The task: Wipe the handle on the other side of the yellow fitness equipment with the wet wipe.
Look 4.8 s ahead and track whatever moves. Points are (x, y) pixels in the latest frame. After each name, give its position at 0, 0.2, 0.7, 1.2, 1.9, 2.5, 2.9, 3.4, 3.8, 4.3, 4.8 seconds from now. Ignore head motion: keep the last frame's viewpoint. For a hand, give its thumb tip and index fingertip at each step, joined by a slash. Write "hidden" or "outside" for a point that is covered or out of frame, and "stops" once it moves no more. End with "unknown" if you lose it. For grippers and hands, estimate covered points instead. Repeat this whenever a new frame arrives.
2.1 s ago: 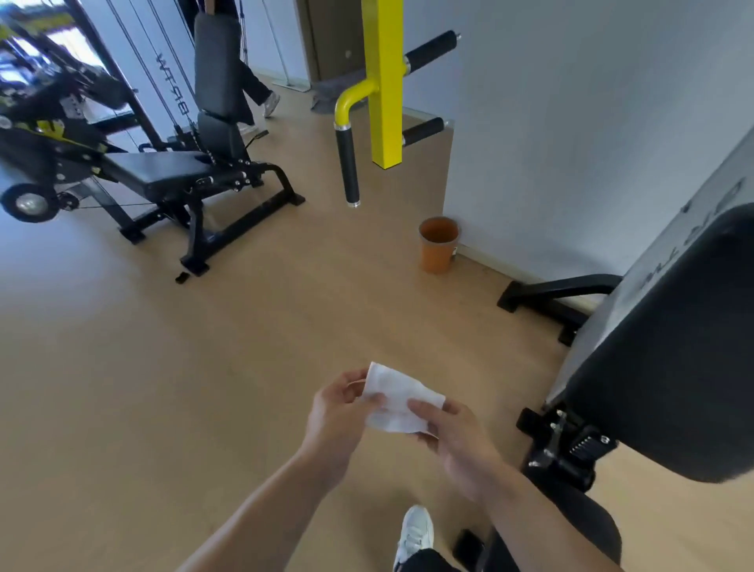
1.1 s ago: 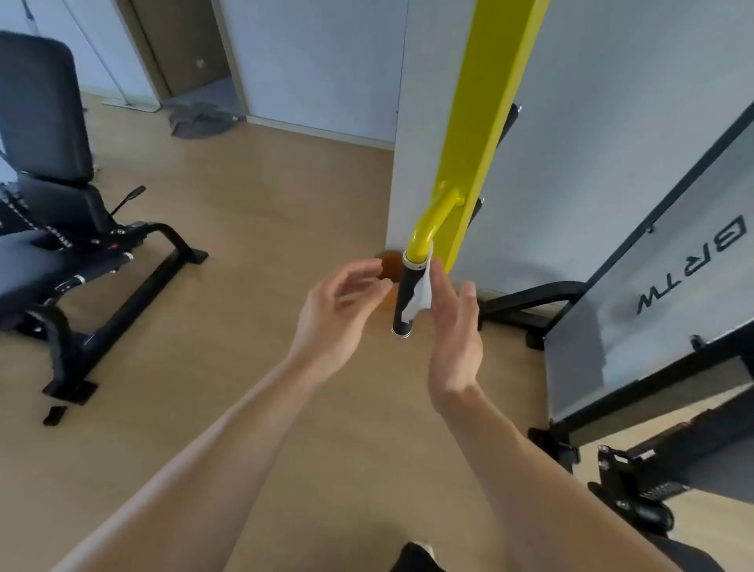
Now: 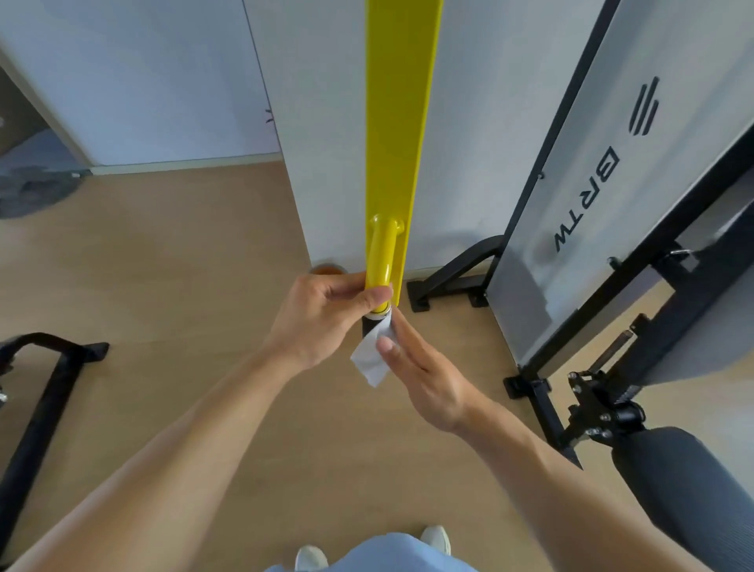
white wet wipe: (372, 354) (373, 356) (376, 342) (379, 344) (387, 332) (385, 358) (385, 404) (261, 320) (271, 271) (327, 201) (387, 212)
left hand: (388, 286)/(393, 282) (387, 289)/(394, 288) (395, 291)/(394, 286) (401, 290)/(403, 289) (408, 293)/(405, 280) (414, 299)/(412, 288) (408, 301)/(411, 283) (247, 288)/(265, 313) (257, 252)/(266, 262) (333, 180)/(336, 184) (413, 186)/(421, 190)
right hand: (378, 337)/(379, 288) (363, 342)/(362, 332) (362, 327)/(372, 320) (369, 334)/(377, 323) (374, 326)/(380, 322) (372, 350)/(383, 343) (396, 406)/(388, 416) (261, 305)/(264, 309) (293, 255)/(275, 256) (338, 198)/(328, 196) (395, 204)/(405, 203)

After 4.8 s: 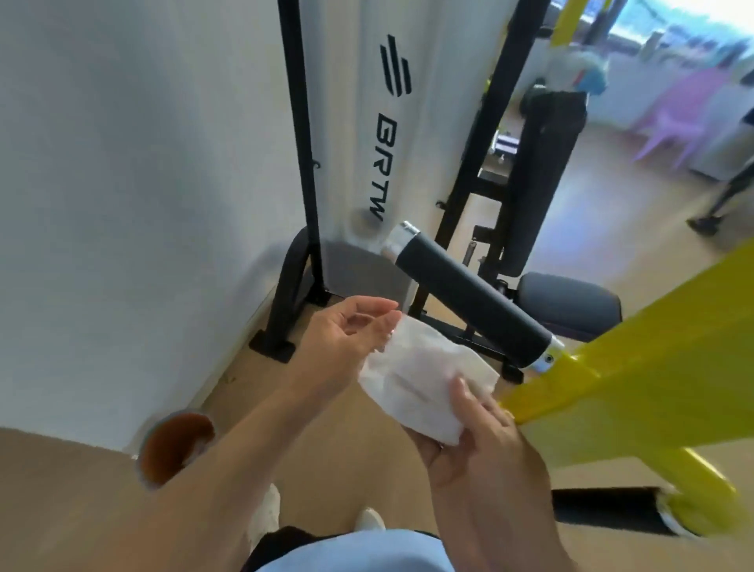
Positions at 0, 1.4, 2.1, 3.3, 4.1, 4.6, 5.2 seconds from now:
white wet wipe: (422, 377) (449, 394) (392, 345) (431, 376) (397, 338) (396, 338) (490, 318)
left hand: (396, 313)/(397, 306) (392, 334)/(398, 332) (397, 326)/(400, 327) (393, 327)/(394, 330) (395, 324)/(396, 325) (394, 327)/(397, 327) (395, 259)/(409, 251)
right hand: (459, 370)/(444, 350) (468, 401)/(491, 389) (399, 345)/(410, 338) (408, 399)/(456, 356) (391, 347)/(407, 331) (393, 346)/(412, 329) (543, 320)/(492, 327)

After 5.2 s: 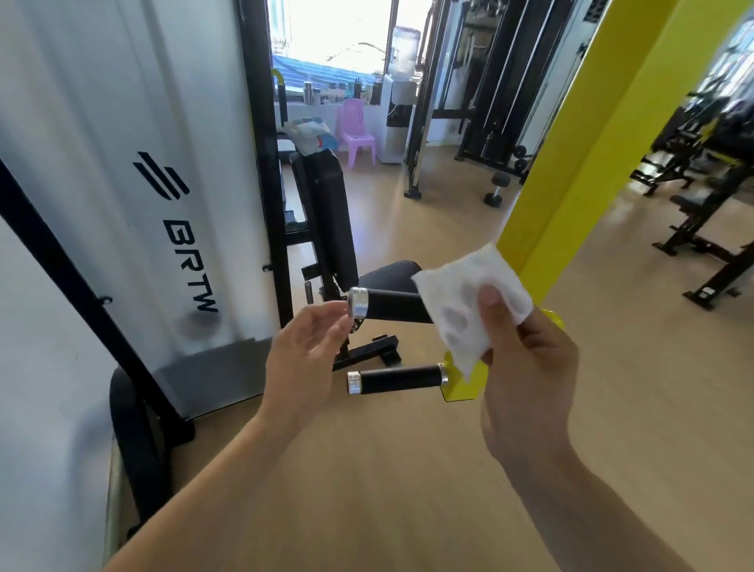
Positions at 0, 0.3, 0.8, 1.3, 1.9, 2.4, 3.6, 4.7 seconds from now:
white wet wipe: (469, 302) (378, 306) (369, 292) (386, 304) (427, 312) (376, 306) (376, 311) (404, 313)
left hand: (347, 319)/(349, 308) (356, 296)/(363, 283) (354, 294)/(360, 283) (360, 289)/(364, 285) (361, 294)/(363, 288) (357, 298)/(360, 292) (360, 295)/(365, 293) (367, 300)/(376, 283)
right hand: (491, 287)/(474, 305) (373, 327)/(376, 286) (377, 311)/(377, 277) (369, 327)/(389, 304) (414, 340)/(428, 297) (378, 322)/(375, 287) (361, 321)/(376, 295) (396, 310)/(402, 284)

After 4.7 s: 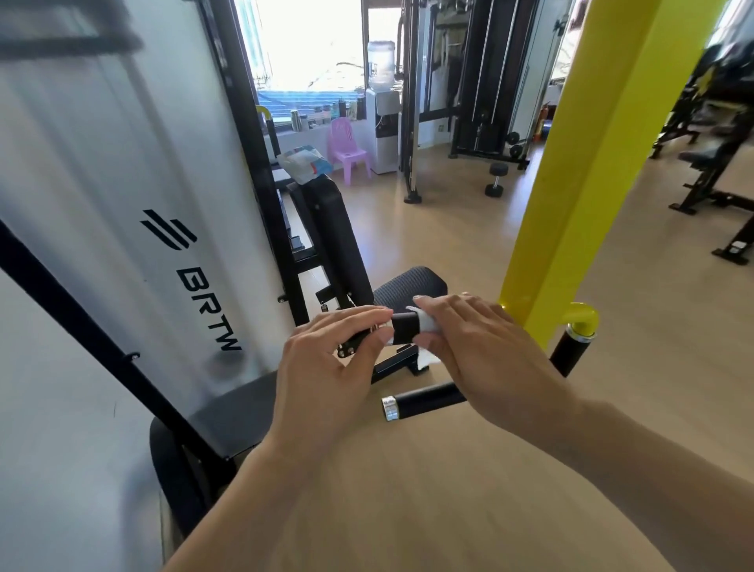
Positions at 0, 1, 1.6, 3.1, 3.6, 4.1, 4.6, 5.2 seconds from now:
white wet wipe: (426, 333) (393, 336) (508, 404) (557, 342) (567, 340) (549, 348) (550, 334) (533, 361)
left hand: (387, 326)/(392, 307) (384, 331)/(394, 317) (384, 335)/(386, 308) (569, 363)/(557, 291) (565, 357)/(554, 288) (564, 362)/(558, 291) (556, 358)/(549, 290) (559, 361)/(545, 293)
right hand: (418, 331)/(419, 302) (399, 341)/(408, 317) (512, 384)/(486, 373) (578, 347)/(573, 324) (554, 353)/(567, 328) (536, 348)/(543, 341) (539, 328)/(549, 326) (521, 357)/(531, 355)

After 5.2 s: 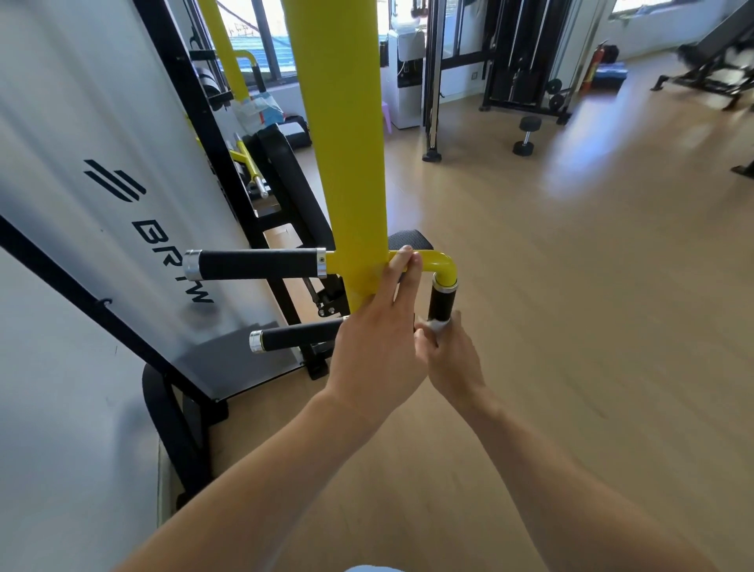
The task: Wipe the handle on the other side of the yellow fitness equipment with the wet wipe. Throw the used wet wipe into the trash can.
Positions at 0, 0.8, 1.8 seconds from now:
white wet wipe: (434, 329) (398, 416) outside
left hand: (420, 330)/(409, 256) (379, 392)/(381, 340) outside
right hand: (421, 325)/(433, 324) (395, 422)/(415, 430) outside

